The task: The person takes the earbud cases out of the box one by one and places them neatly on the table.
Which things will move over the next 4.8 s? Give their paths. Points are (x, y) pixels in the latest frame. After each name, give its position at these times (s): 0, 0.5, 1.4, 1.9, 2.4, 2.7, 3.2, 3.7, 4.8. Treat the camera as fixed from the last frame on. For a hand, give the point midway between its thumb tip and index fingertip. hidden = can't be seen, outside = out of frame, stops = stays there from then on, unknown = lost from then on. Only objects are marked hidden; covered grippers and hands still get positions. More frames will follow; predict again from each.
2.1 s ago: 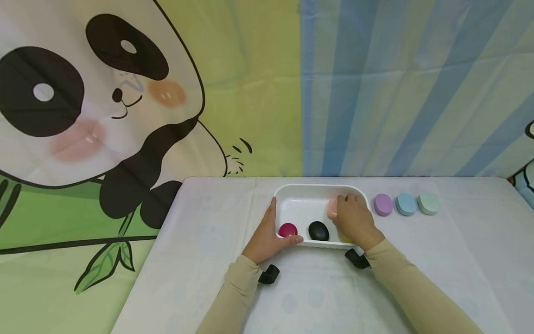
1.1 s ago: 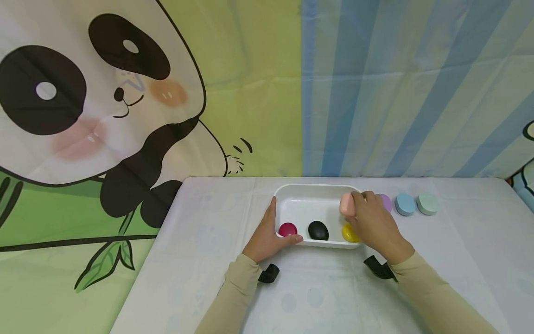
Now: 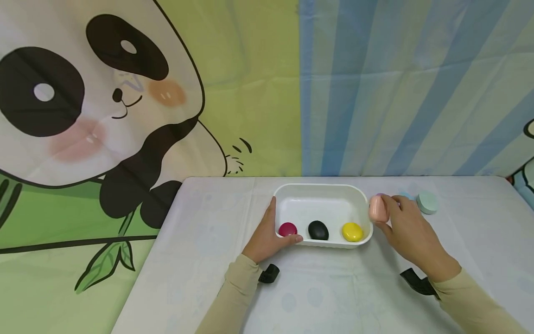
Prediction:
peach pink earbud case: (378, 208) (387, 215) (384, 225) stops
right hand: (378, 213) (388, 220) (386, 227) (384, 230) (385, 231) (381, 226) (374, 218) (353, 215) (318, 225)

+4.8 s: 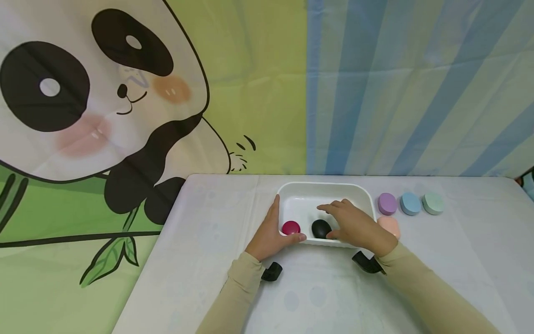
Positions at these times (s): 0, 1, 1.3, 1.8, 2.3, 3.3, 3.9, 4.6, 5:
black oval earbud case: (321, 229) (319, 227) (320, 226) (323, 221) (331, 217) (355, 216) (380, 222) (411, 226) (416, 228)
right hand: (322, 224) (317, 228) (318, 228) (322, 224) (330, 219) (355, 218) (380, 226) (410, 230) (415, 230)

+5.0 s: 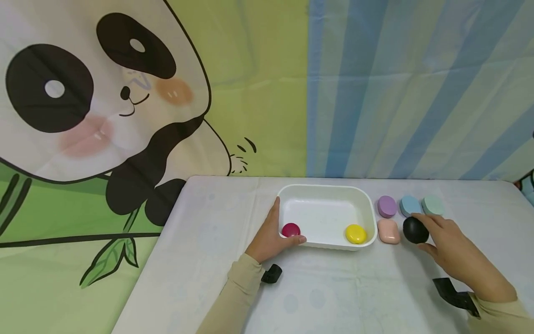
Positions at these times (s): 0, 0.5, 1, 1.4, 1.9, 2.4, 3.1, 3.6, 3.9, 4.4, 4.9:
black oval earbud case: (416, 230) (413, 234) (412, 234) (413, 235) (413, 234) (416, 241) stops
yellow round earbud case: (356, 234) (356, 234) (356, 234) (356, 234) (356, 234) (356, 234) (356, 234) (356, 234) (356, 234) (352, 240) (342, 232)
right hand: (415, 233) (414, 236) (415, 236) (416, 235) (417, 236) (412, 226) (376, 221) (358, 227) (353, 231) (352, 236) (344, 234)

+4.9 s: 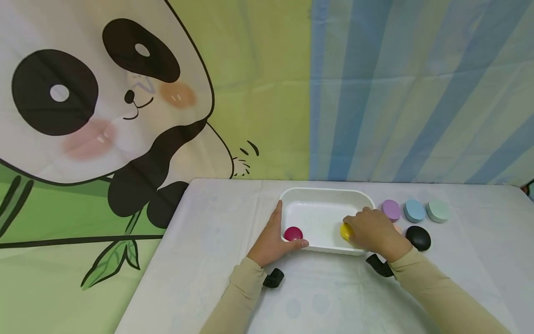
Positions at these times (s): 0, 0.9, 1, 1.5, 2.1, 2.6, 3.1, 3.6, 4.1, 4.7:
yellow round earbud case: (346, 231) (346, 229) (347, 228) (360, 221) (385, 222) (412, 227) (431, 231) (443, 234) stops
right hand: (348, 233) (348, 232) (350, 231) (362, 227) (386, 228) (412, 232) (434, 236) (446, 240) (447, 242) (440, 236)

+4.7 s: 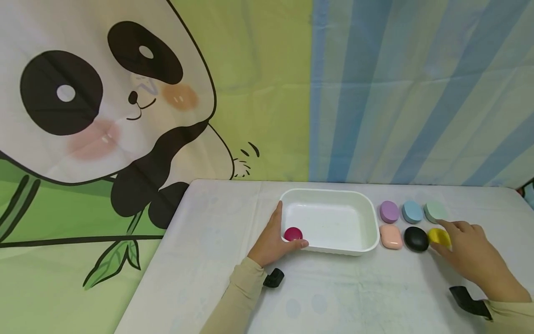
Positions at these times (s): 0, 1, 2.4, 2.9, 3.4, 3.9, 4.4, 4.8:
right hand: (438, 237) (368, 219) (306, 227) (296, 232) stops

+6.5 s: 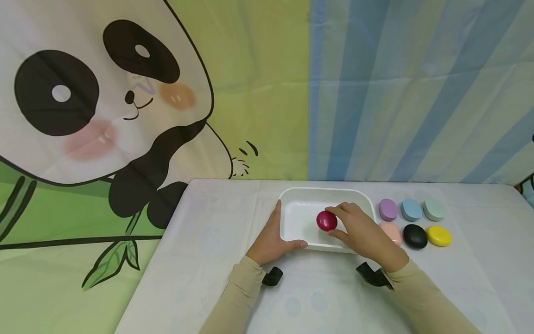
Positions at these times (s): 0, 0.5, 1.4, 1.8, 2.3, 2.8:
magenta round earbud case: (326, 221) (347, 222) (380, 238) (393, 249) (395, 259) (394, 262)
right hand: (328, 225) (347, 227) (381, 243) (395, 256) (396, 264) (396, 268)

